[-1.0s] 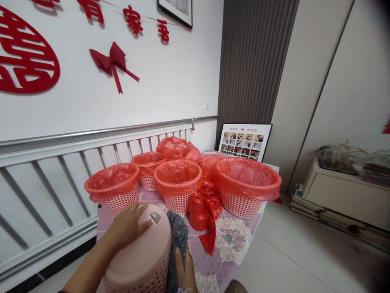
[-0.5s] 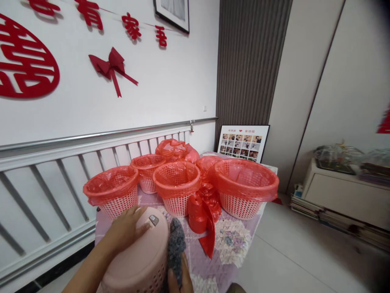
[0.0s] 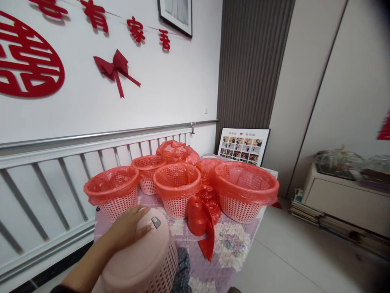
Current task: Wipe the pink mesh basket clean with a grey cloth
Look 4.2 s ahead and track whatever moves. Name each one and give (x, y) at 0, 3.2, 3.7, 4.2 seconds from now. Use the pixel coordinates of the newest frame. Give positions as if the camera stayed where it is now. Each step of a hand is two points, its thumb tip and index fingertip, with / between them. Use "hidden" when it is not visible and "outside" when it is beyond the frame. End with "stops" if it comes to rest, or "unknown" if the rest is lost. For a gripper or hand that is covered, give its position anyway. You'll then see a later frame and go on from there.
grey cloth: (182, 273) hidden (180, 261) (184, 281)
left hand: (150, 224)/(150, 208) (142, 236)/(142, 215) stops

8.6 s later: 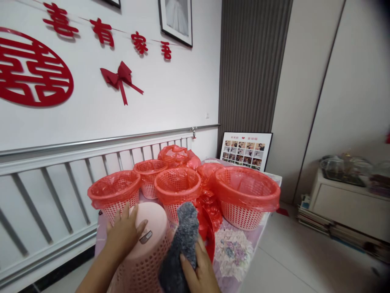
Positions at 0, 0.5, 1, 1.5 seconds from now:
grey cloth: (180, 247) (152, 213) (159, 222) (167, 232)
left hand: (143, 220)/(137, 208) (144, 222)/(139, 214) (143, 226)/(144, 211) (140, 212)/(135, 200)
right hand: (180, 259)/(181, 234) (145, 209)/(142, 208) unknown

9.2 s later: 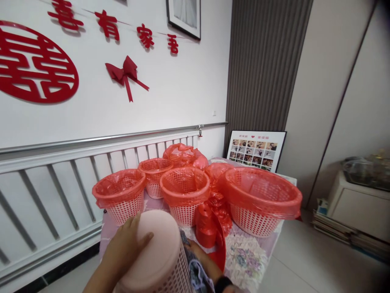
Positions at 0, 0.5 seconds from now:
grey cloth: (194, 265) (182, 250)
right hand: (179, 242)/(175, 241) (180, 252)/(180, 237)

